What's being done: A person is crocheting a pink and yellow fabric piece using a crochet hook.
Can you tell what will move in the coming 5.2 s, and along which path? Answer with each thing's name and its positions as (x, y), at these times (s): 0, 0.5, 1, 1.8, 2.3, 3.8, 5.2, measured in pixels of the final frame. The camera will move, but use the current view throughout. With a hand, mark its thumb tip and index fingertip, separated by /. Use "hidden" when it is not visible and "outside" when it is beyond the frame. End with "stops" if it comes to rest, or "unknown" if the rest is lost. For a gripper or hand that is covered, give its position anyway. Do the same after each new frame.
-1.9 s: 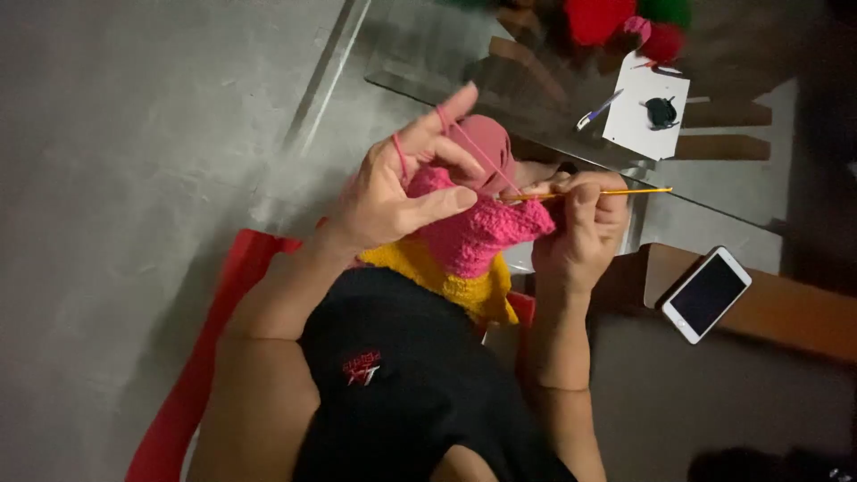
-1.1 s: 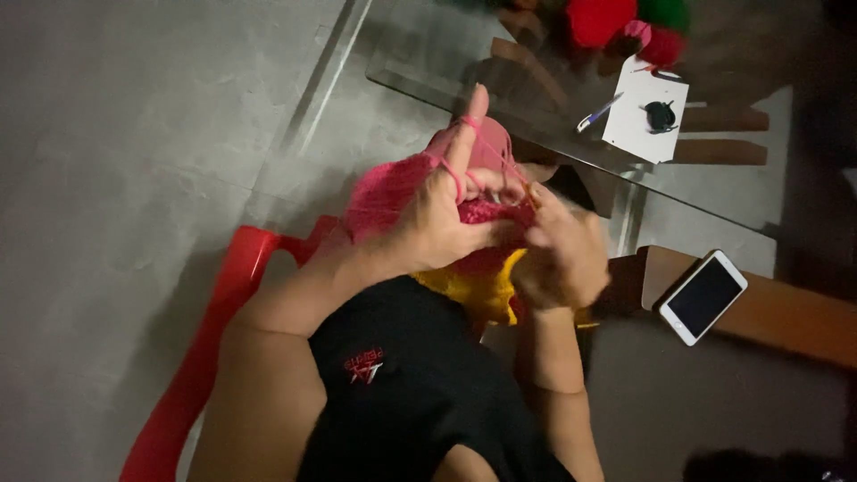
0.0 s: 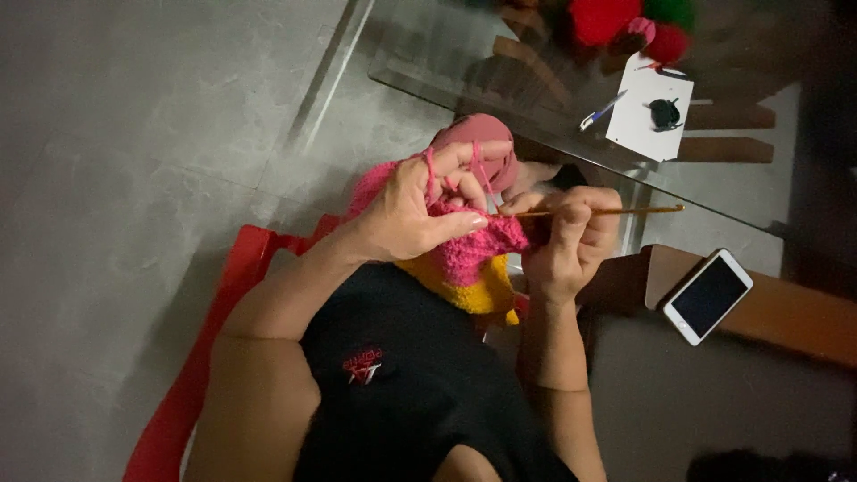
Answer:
gold crochet hook: (584, 212) (514, 229) (575, 229) (550, 217) (546, 228) (536, 232) (589, 224)
pink and yellow crocheted fabric: (455, 249) (440, 237) (446, 247) (446, 245) (444, 239) (439, 240) (451, 252)
left hand: (486, 230)/(492, 179) (498, 215)/(499, 121) (481, 207)/(491, 152) (504, 219)/(506, 140) (508, 204)/(465, 91) (508, 207)/(487, 101) (471, 225)/(512, 164)
right hand: (586, 202)/(558, 207) (493, 240)/(498, 211) (607, 228)/(568, 235) (543, 211)/(529, 204) (536, 225)/(528, 205) (522, 231)/(521, 204) (606, 223)/(571, 219)

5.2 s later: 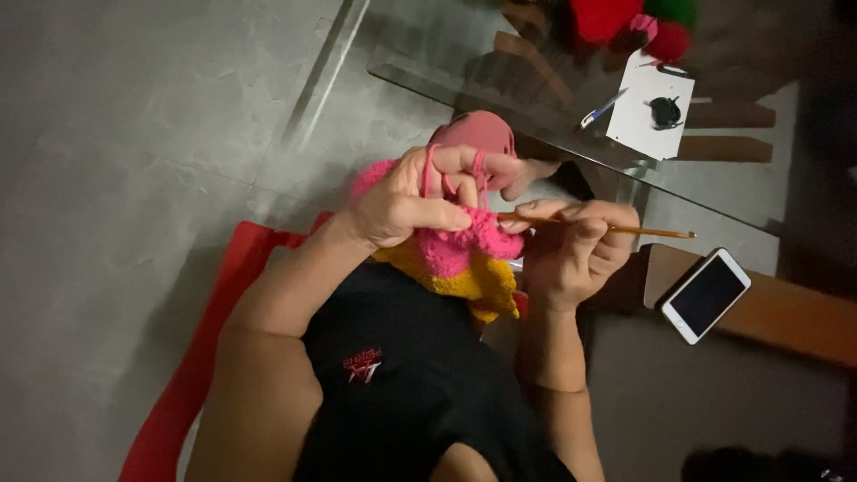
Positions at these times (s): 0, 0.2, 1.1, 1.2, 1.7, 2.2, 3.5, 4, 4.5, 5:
gold crochet hook: (592, 225) (595, 234) (587, 221) (583, 211) (525, 132) (489, 111) (507, 165) (534, 206) (505, 247) (569, 189)
pink and yellow crocheted fabric: (453, 252) (451, 252) (452, 246) (452, 246) (450, 226) (436, 216) (444, 227) (461, 238) (462, 232) (456, 241)
left hand: (472, 224)/(515, 163) (484, 233)/(513, 161) (512, 201)/(521, 185) (503, 199)/(509, 191) (471, 145)/(471, 141) (448, 126)/(446, 126) (446, 170)/(446, 168) (466, 196)/(469, 189) (472, 185)/(476, 116) (497, 229)/(507, 151)
right hand: (609, 225)/(574, 219) (596, 231)/(574, 226) (564, 209)/(549, 202) (551, 203)/(548, 185) (509, 186)/(524, 176) (498, 146)/(520, 152) (490, 182)/(508, 200) (492, 208)/(487, 193) (492, 201)/(488, 180) (556, 183)/(545, 173)

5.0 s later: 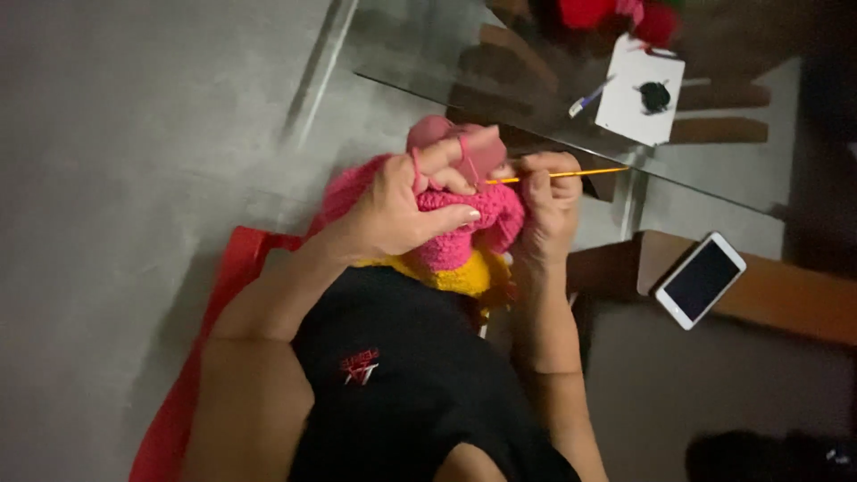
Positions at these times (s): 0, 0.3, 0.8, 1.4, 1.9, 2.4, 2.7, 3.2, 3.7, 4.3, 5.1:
gold crochet hook: (556, 175) (551, 188) (541, 191) (524, 214) (522, 251) (515, 231) (504, 215) (565, 210) (530, 210) (523, 215) (515, 229)
pink and yellow crocheted fabric: (442, 236) (425, 248) (412, 240) (420, 237) (410, 236) (417, 232) (415, 234) (426, 239) (422, 242) stops
left hand: (481, 223)/(488, 142) (462, 223)/(464, 189) (439, 218)/(462, 166) (434, 199)/(475, 164) (477, 220)/(487, 137) (457, 184)/(462, 113) (473, 212)/(474, 111) (454, 195)/(465, 172) (471, 203)/(452, 94) (474, 221)/(452, 90) (465, 208)/(434, 90)
right hand: (542, 170)/(531, 160) (527, 184)/(518, 176) (487, 192)/(486, 190) (485, 199)/(487, 190) (487, 202)/(484, 207) (476, 207)/(471, 192) (481, 213)/(479, 200) (576, 212)/(546, 201) (503, 196)/(496, 181) (512, 214)/(497, 195) (488, 214)/(482, 191)

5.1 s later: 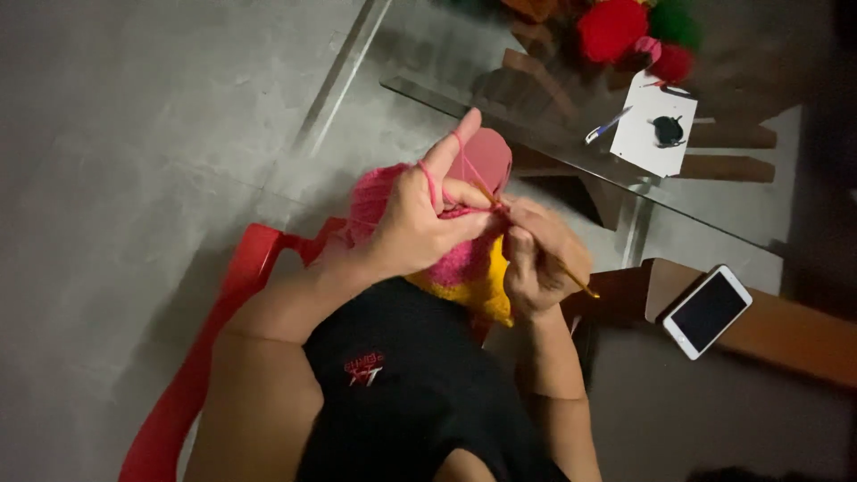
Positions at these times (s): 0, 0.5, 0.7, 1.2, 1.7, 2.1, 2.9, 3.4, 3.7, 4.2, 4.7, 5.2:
gold crochet hook: (538, 244) (561, 222) (583, 237) (557, 219) (517, 223) (562, 243) (580, 228) (547, 209) (578, 198) (582, 209) (551, 227) (578, 210)
left hand: (490, 222)/(471, 113) (498, 232)/(489, 123) (490, 231)/(494, 129) (503, 227)/(502, 136) (489, 207)/(479, 119) (487, 207)/(491, 125) (477, 231)/(507, 174) (502, 222)/(502, 135) (469, 193)/(484, 132) (468, 198)/(491, 155) (520, 241)/(500, 127) (496, 243)/(508, 166)
right hand: (513, 227)/(509, 207) (566, 225)/(536, 209) (581, 234)/(555, 225) (553, 214)/(528, 211) (498, 231)/(499, 202) (553, 243)/(530, 218) (585, 224)/(555, 222) (559, 206)/(546, 203) (580, 189)/(560, 194) (592, 199)/(566, 206) (546, 226)/(538, 203) (586, 207)/(557, 205)

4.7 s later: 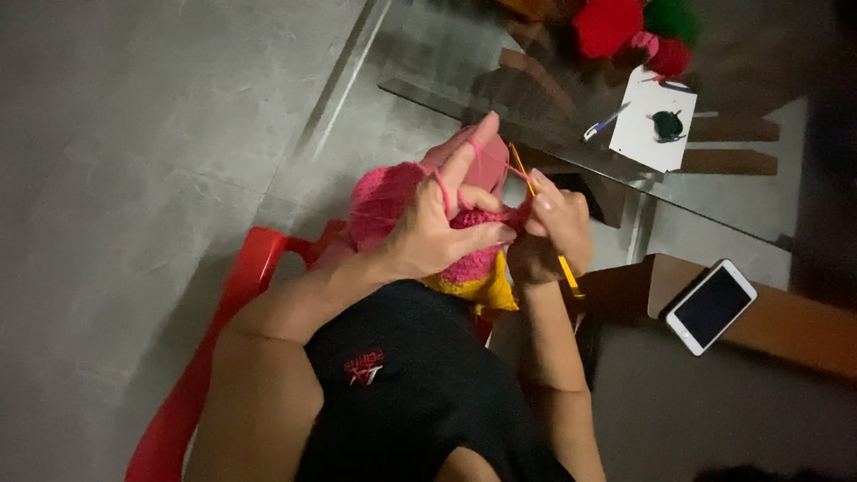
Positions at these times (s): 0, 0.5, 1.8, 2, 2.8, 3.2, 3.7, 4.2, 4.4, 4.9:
gold crochet hook: (546, 221) (574, 204) (568, 219) (540, 238) (567, 259) (558, 218) (539, 237) (532, 224) (540, 245) (582, 240)
left hand: (516, 236)/(493, 122) (492, 239)/(502, 161) (473, 222)/(506, 172) (469, 208)/(493, 163) (486, 222)/(488, 128) (498, 227)/(506, 152) (501, 217)/(479, 109) (495, 225)/(474, 106) (491, 222)/(488, 123) (485, 223)/(488, 138)
right hand: (542, 220)/(533, 198) (581, 200)/(553, 199) (550, 211)/(530, 225) (509, 218)/(507, 216) (551, 254)/(532, 240) (554, 214)/(532, 213) (525, 234)/(517, 211) (526, 237)/(506, 205) (509, 236)/(505, 208) (575, 242)/(541, 230)

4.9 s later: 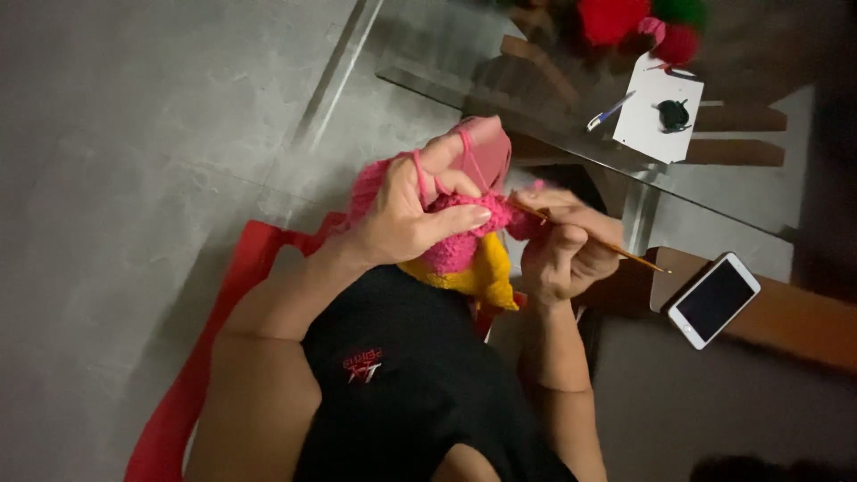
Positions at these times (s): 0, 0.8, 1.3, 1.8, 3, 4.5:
gold crochet hook: (584, 236) (560, 223) (538, 224) (522, 223) (593, 238) (509, 117)
pink and yellow crocheted fabric: (450, 246) (445, 242) (446, 242) (441, 240) (449, 250) (457, 212)
left hand: (485, 219)/(488, 130) (507, 217)/(498, 122) (503, 219)/(493, 109) (504, 218)/(506, 132) (489, 230)/(514, 179) (479, 138)/(479, 141)
right hand: (577, 238)/(542, 225) (566, 220)/(539, 205) (524, 236)/(515, 203) (498, 227)/(511, 206) (600, 239)/(570, 227) (558, 159)/(571, 145)

